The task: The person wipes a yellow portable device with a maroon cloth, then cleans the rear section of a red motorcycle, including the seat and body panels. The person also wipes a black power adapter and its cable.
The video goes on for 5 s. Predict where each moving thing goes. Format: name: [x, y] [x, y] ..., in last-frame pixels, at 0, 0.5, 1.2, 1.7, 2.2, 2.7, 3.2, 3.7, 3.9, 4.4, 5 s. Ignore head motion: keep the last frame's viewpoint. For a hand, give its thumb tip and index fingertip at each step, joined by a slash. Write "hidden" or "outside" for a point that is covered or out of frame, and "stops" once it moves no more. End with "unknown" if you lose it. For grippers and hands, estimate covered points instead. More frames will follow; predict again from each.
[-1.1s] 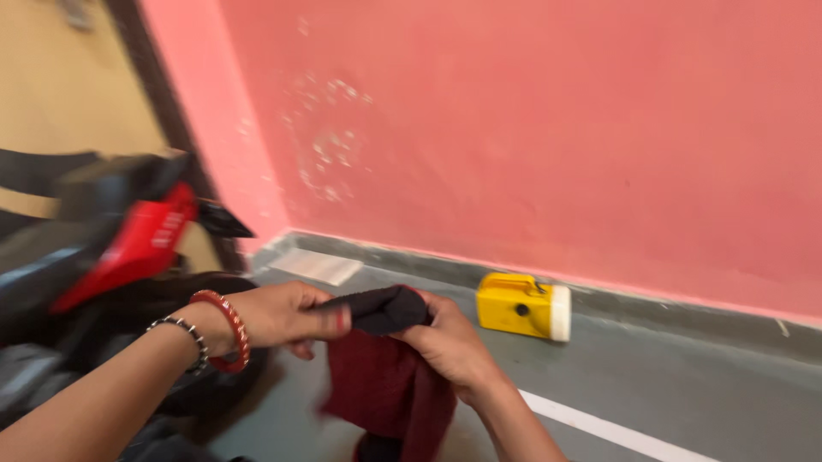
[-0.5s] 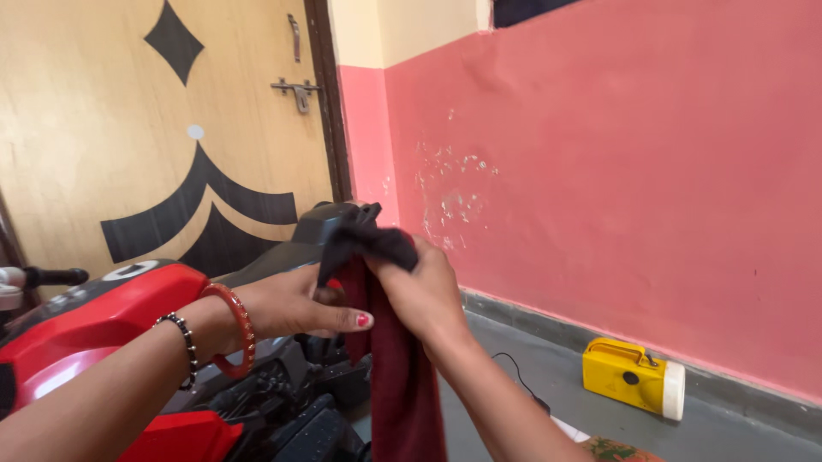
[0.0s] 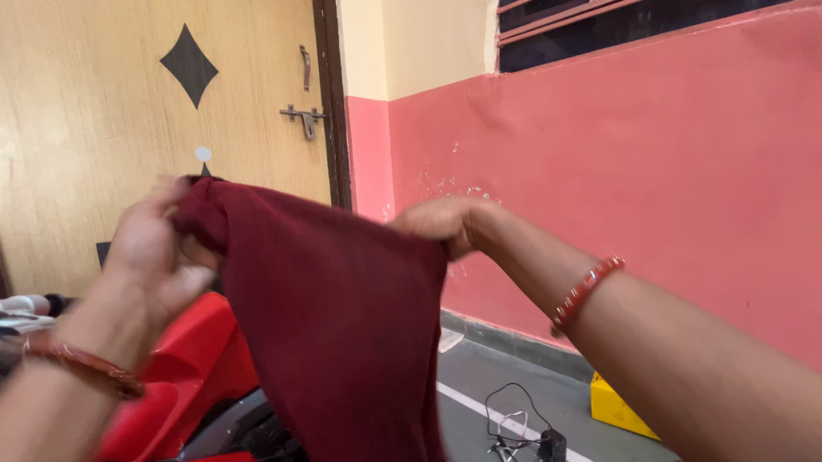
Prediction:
maroon cloth with black trim: [344, 314] [306, 338] [215, 330] [241, 335] [243, 338] [178, 331] [167, 331] [168, 335] [161, 339] [149, 345] [154, 329]
left hand: [183, 177]/[242, 191] [260, 258]/[266, 269] [138, 279]/[111, 296] [136, 295]/[104, 312] [137, 283]/[124, 303] [76, 252]/[82, 276] [61, 247]/[65, 263] [62, 247]/[49, 265] [56, 239]/[63, 263] [68, 247]/[77, 270] [94, 254]/[84, 277]
right hand: [371, 231]/[364, 255] [335, 292]/[344, 280] [167, 272]/[160, 278] [221, 292]/[218, 299] [233, 295]/[213, 290] [184, 339]/[193, 294] [83, 288]/[118, 297] [117, 313]/[118, 297] [122, 323]/[123, 300] [115, 320]/[119, 292] [116, 290]/[119, 274]

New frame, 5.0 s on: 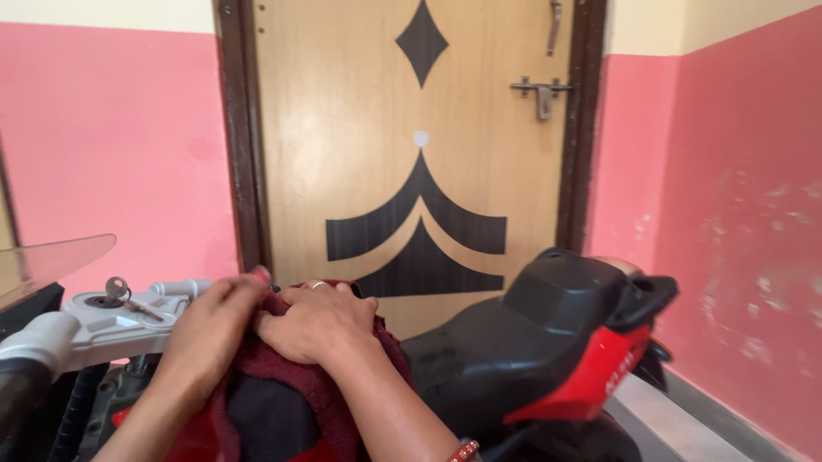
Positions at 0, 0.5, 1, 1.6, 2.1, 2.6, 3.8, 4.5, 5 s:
maroon cloth with black trim: [302, 379] [352, 342] [319, 388] [318, 391] [313, 331] [342, 367] [257, 414] [260, 376] [256, 384]
left hand: [254, 272]/[255, 287] [245, 247]/[252, 271] [221, 246]/[241, 266] [238, 264]/[245, 275] [221, 271]/[243, 281] [283, 287]/[258, 279] [162, 352]/[105, 290] [141, 323]/[140, 269] [151, 317]/[140, 259]
right hand: [266, 325]/[284, 292] [307, 287]/[303, 301] [266, 347]/[296, 306] [245, 326]/[290, 296] [279, 299]/[314, 305] [260, 361]/[276, 311] [162, 406]/[226, 331] [189, 351]/[251, 310] [178, 338]/[245, 300]

